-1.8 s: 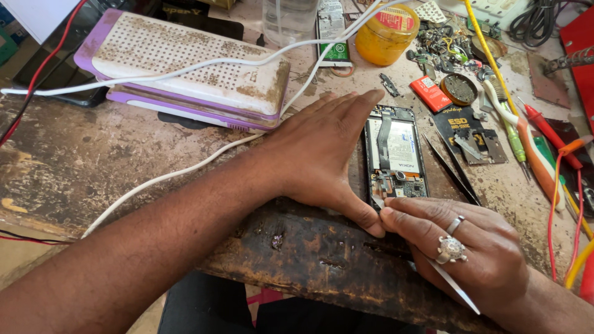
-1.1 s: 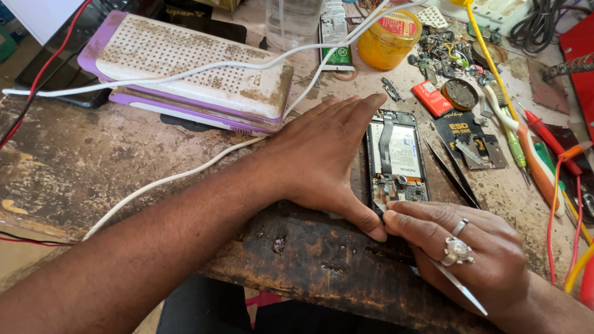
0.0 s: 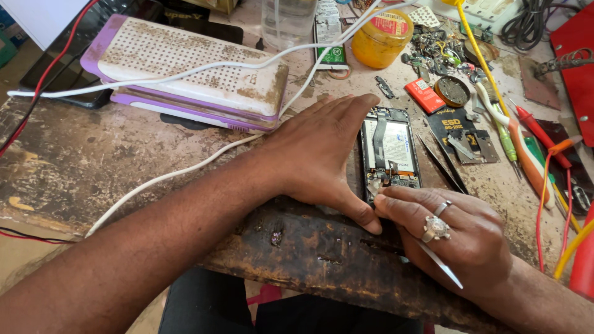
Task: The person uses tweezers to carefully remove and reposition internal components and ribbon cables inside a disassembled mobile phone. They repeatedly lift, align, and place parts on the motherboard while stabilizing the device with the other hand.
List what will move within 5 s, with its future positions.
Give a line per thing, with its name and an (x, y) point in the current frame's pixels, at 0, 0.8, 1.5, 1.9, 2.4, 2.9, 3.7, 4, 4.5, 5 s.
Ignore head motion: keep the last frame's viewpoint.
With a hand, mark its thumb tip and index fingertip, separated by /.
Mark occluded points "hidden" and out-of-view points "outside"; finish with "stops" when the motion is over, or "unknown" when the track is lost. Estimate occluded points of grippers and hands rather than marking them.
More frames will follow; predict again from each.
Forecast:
thin metal pry tool: (420, 243) (419, 242) (427, 240) (419, 241) (467, 199) (513, 156) (471, 149) (495, 155) (470, 189) (484, 143)
left hand: (371, 233)/(371, 95) (370, 234)/(369, 98) (371, 233)/(368, 97) (371, 233)/(370, 99) (370, 229)/(380, 116) (364, 196)/(364, 186) (355, 158)/(349, 152) (350, 125)/(329, 130) (354, 128)/(370, 103) (357, 139)/(351, 145)
right hand: (406, 215)/(385, 201) (405, 214)/(382, 198) (411, 215)/(386, 200) (410, 218)/(382, 196) (411, 190)/(411, 183) (451, 165)/(445, 166) (425, 170)/(417, 169) (436, 169)/(431, 162) (408, 184)/(399, 169) (417, 160)/(411, 154)

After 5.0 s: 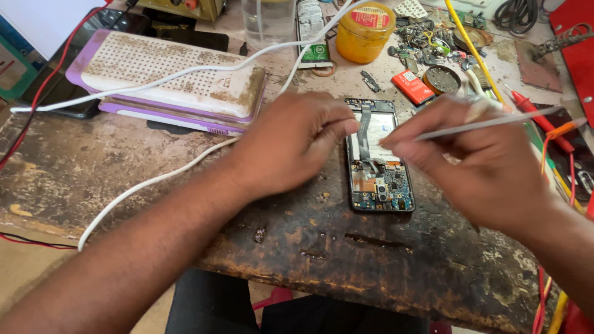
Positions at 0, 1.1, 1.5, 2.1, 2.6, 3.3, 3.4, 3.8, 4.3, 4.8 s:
thin metal pry tool: (471, 126) (422, 202) (421, 201) (413, 214) (424, 203) (419, 232) (417, 232) (406, 245) (428, 223) (417, 244)
left hand: (345, 132)/(342, 139) (350, 229)/(355, 78) (350, 229)/(366, 88) (349, 230)/(364, 102) (348, 229)/(362, 101) (357, 227)/(363, 96) (358, 227)/(363, 96) (359, 225)/(369, 81) (362, 228)/(362, 84) (361, 229)/(360, 87)
right hand: (403, 149)/(398, 143) (376, 201)/(377, 187) (376, 200)/(376, 187) (378, 206)/(378, 194) (378, 200)/(381, 184) (386, 212)/(378, 197) (385, 211)/(376, 197) (376, 202)/(378, 202) (385, 199)/(381, 190) (383, 207)/(376, 199)

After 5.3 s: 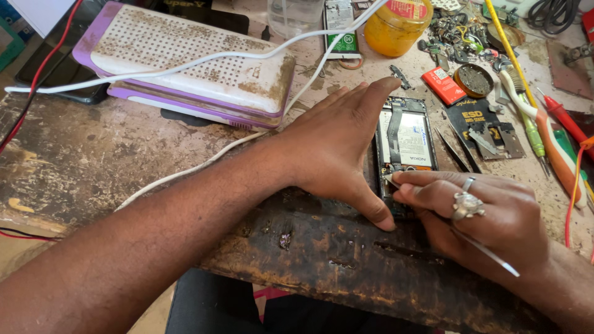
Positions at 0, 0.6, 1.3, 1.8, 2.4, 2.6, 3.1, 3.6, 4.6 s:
thin metal pry tool: (455, 230) (439, 239) (454, 230) (456, 222) (456, 218) (452, 225) (452, 215) (437, 223) (454, 209)
left hand: (384, 229)/(389, 79) (384, 229)/(389, 80) (386, 229)/(389, 77) (387, 230)/(387, 82) (385, 227)/(390, 86) (386, 226)/(389, 88) (386, 226)/(387, 93) (387, 227)/(390, 90) (386, 227)/(383, 109)
right hand: (414, 202)/(408, 193) (409, 202)/(403, 198) (416, 207)/(409, 198) (415, 202)/(408, 191) (410, 195)/(409, 186) (417, 203)/(408, 192) (406, 189)/(406, 181) (413, 199)/(403, 188) (404, 188)/(408, 179)

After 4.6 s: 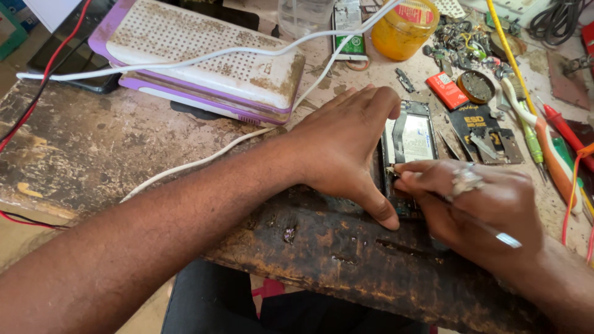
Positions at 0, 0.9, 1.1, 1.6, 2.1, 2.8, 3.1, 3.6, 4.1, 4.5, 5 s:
thin metal pry tool: (455, 210) (484, 178) (483, 171) (476, 161) (477, 157) (473, 154) (473, 159) (475, 151) stops
left hand: (387, 225)/(388, 111) (394, 181)/(392, 156) (378, 173)/(384, 174) (380, 188)/(385, 164) (364, 177)/(380, 159) (364, 149)/(370, 137) (374, 133)/(359, 131) (362, 175)/(361, 164) (373, 176)/(363, 158) (362, 172)/(374, 157) (361, 170)/(373, 153)
right hand: (406, 188)/(411, 179) (422, 178)/(422, 175) (418, 176)/(420, 172) (413, 169)/(418, 165) (415, 166)/(419, 162) (415, 161)/(415, 155) (413, 168)/(414, 160) (416, 159)/(416, 153) stops

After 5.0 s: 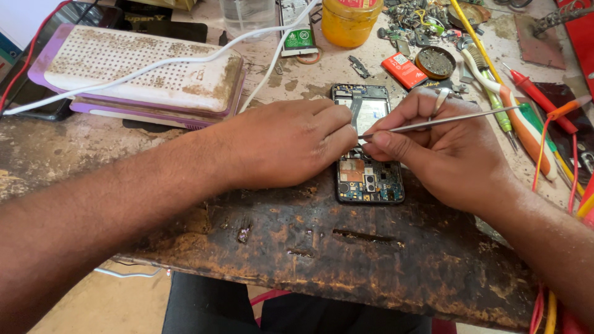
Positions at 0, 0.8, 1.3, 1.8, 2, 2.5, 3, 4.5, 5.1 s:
thin metal pry tool: (439, 122) (439, 131) (412, 175) (414, 199) (411, 195) (422, 202) (412, 202) (448, 119) (446, 117)
left hand: (328, 156)/(338, 137) (333, 102)/(320, 100) (355, 223)/(351, 63) (354, 223)/(351, 77) (359, 220)/(351, 76) (362, 218)/(354, 80) (360, 220)/(353, 82) (352, 159)/(347, 134) (335, 135)/(338, 118)
right hand: (382, 137)/(383, 132) (378, 151)/(380, 143) (365, 169)/(369, 156) (382, 186)/(371, 176) (380, 181)/(369, 173) (389, 184)/(378, 175) (379, 181)/(373, 175) (389, 134)/(397, 130) (388, 128)/(396, 125)

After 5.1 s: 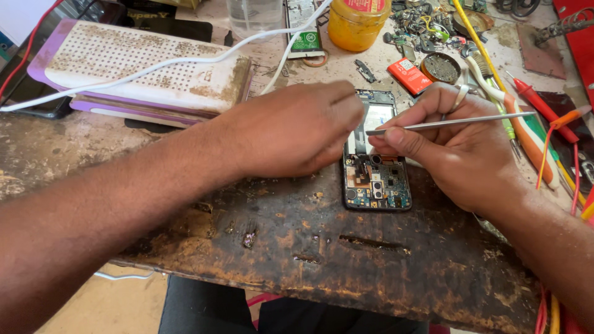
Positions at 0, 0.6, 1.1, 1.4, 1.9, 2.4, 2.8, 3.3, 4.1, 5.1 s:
thin metal pry tool: (451, 122) (428, 180) (418, 194) (408, 209) (420, 95) (381, 93) (375, 97) (373, 92) (378, 85) (370, 99)
left hand: (340, 137)/(343, 120) (345, 129)/(354, 67) (355, 136)/(357, 92) (356, 137)/(357, 96) (362, 187)/(343, 55) (361, 229)/(355, 54) (361, 222)/(357, 53) (362, 223)/(355, 54) (363, 221)/(353, 54) (362, 222)/(350, 51)
right hand: (393, 132)/(401, 129) (374, 173)/(378, 163) (373, 181)/(372, 172) (380, 183)/(369, 179) (395, 124)/(405, 84) (367, 119)/(372, 92) (356, 119)/(365, 100) (355, 121)/(360, 100) (359, 114)/(368, 104) (358, 127)/(361, 105)

